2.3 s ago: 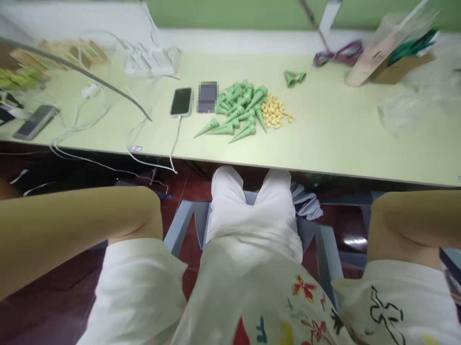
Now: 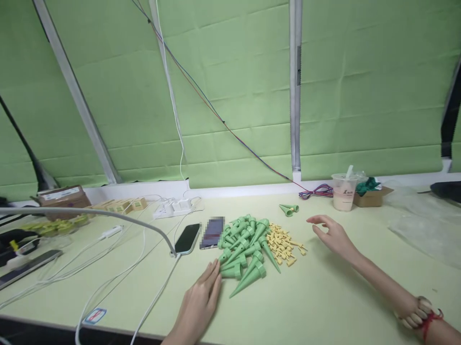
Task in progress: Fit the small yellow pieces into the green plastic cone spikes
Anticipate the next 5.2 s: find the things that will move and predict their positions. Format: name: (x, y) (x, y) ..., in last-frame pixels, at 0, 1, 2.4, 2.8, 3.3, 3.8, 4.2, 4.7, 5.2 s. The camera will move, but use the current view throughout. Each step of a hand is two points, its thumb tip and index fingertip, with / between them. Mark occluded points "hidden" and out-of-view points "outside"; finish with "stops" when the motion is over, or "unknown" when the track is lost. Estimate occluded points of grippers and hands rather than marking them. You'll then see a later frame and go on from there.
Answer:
green plastic cone spike: (286, 211) (281, 210) (275, 222) (270, 223) (271, 223) (270, 225) (268, 222) (272, 223) (274, 223)
left hand: (219, 278)/(221, 263) (291, 257)/(289, 253) (280, 234)/(280, 229) (276, 237)/(282, 231) (280, 236)/(283, 245) (277, 235)/(281, 229) (281, 236)/(284, 230) (280, 234)/(278, 227) (280, 235)/(289, 236)
right hand: (314, 225)/(307, 222) (290, 220)/(288, 208) (286, 229)/(282, 232) (283, 234)/(289, 241) (285, 237)/(292, 243) (286, 234)/(288, 242) (287, 233)/(290, 240) (286, 230)/(286, 237) (291, 234)/(289, 238)

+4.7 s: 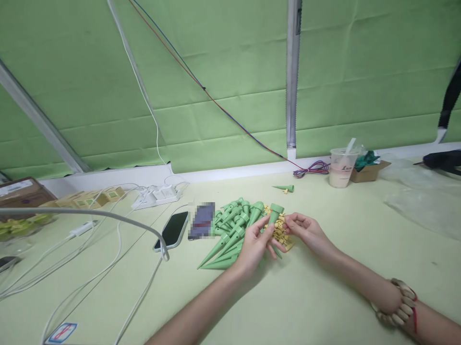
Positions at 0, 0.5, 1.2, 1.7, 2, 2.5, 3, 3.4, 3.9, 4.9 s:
left hand: (278, 223)/(274, 213) (278, 224)/(287, 223) (284, 228)/(284, 216) (284, 226)/(288, 221) (284, 226)/(284, 219) (284, 226)/(281, 231) (286, 229)/(273, 239) (282, 226)/(269, 235) (277, 223)/(270, 242) (275, 222)/(272, 241)
right hand: (285, 218)/(283, 223) (290, 221)/(286, 225) (289, 216)/(284, 230) (284, 223)/(280, 226) (283, 226)/(288, 226) (282, 225)/(285, 230) (281, 229)/(287, 234) (283, 221)/(282, 226) (283, 223)/(279, 222) (280, 228)/(280, 227)

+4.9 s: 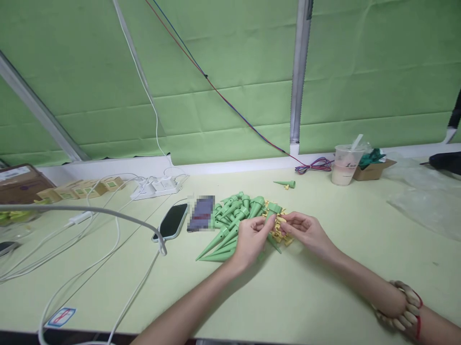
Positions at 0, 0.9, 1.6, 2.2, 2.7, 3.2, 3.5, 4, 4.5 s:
green plastic cone spike: (271, 215) (272, 215) (271, 215) (271, 213) (264, 209) (261, 208) (271, 213) (277, 218) (278, 218)
left hand: (275, 217)/(272, 236) (276, 217)/(271, 236) (275, 216)/(273, 234) (275, 215)/(273, 234) (269, 211)/(270, 228) (264, 210)/(266, 229) (273, 216)/(266, 235) (279, 222)/(264, 239) (278, 223)/(263, 238)
right hand: (280, 224)/(280, 223) (281, 222)/(278, 218) (281, 221)/(276, 217) (282, 219)/(276, 217) (283, 222)/(280, 216) (282, 221)/(280, 211) (280, 227)/(277, 223) (282, 228)/(286, 237) (287, 221)/(279, 230)

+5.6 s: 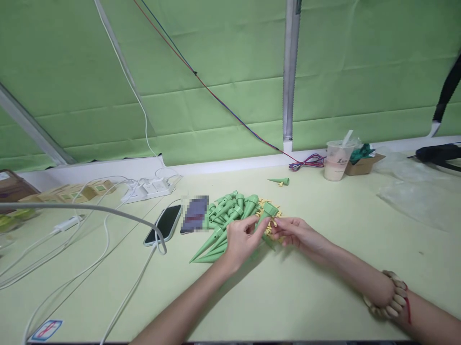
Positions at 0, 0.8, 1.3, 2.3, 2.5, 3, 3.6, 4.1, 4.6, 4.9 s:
small yellow plastic valve piece: (273, 222) (273, 221) (279, 230) (276, 225) (279, 228) (274, 227) (272, 226) (276, 224) (275, 224) (279, 223)
left hand: (267, 220)/(250, 236) (264, 216)/(253, 234) (269, 223)/(261, 240) (267, 222)/(252, 237) (271, 225)/(254, 240) (268, 221)/(251, 234) (267, 221)/(251, 236) (269, 223)/(251, 238) (268, 222)/(250, 236) (271, 220)/(262, 241)
right hand: (273, 220)/(268, 228) (274, 217)/(268, 230) (278, 227)/(269, 236) (269, 231)/(269, 232) (276, 230)/(282, 232) (274, 227)/(267, 227) (273, 224)/(267, 229) (274, 225)/(284, 228) (274, 221)/(273, 233) (275, 228)/(288, 231)

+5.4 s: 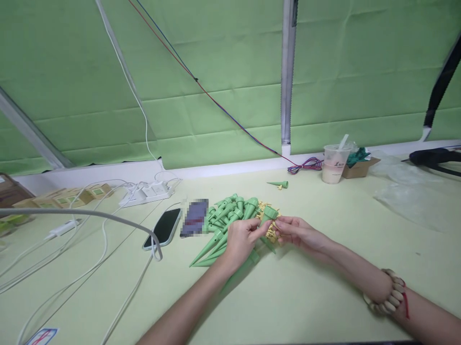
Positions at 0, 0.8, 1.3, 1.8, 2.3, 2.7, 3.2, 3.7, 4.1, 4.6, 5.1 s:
right hand: (275, 223)/(269, 228) (272, 228)/(276, 238) (275, 226)/(278, 227) (274, 226)/(269, 231) (276, 230)/(268, 229) (274, 230)/(282, 235) (274, 226)/(274, 233) (273, 229)/(275, 224) (274, 226)/(275, 227) (275, 223)/(271, 222) (280, 231)/(288, 234)

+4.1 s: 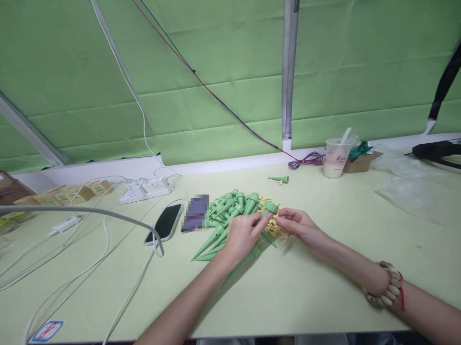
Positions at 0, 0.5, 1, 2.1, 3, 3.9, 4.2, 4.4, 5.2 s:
green plastic cone spike: (267, 211) (266, 209) (272, 214) (265, 217) (248, 200) (250, 199) (251, 203) (250, 203) (254, 204)
small yellow plastic valve piece: (275, 218) (275, 216) (281, 222) (276, 227) (253, 212) (254, 211) (256, 214) (257, 214) (262, 215)
left hand: (270, 215)/(255, 232) (268, 212)/(258, 232) (273, 217)/(260, 237) (267, 219)/(266, 214) (243, 205)/(251, 199) (242, 202)/(250, 197) (248, 206)/(252, 202) (246, 207)/(250, 201) (249, 207)/(255, 204)
right hand: (275, 220)/(276, 222) (276, 217)/(272, 217) (281, 226)/(289, 228) (269, 218)/(269, 220) (249, 208)/(260, 211) (250, 207)/(251, 212) (252, 213)/(262, 218) (252, 212)/(259, 214) (254, 214)/(264, 222)

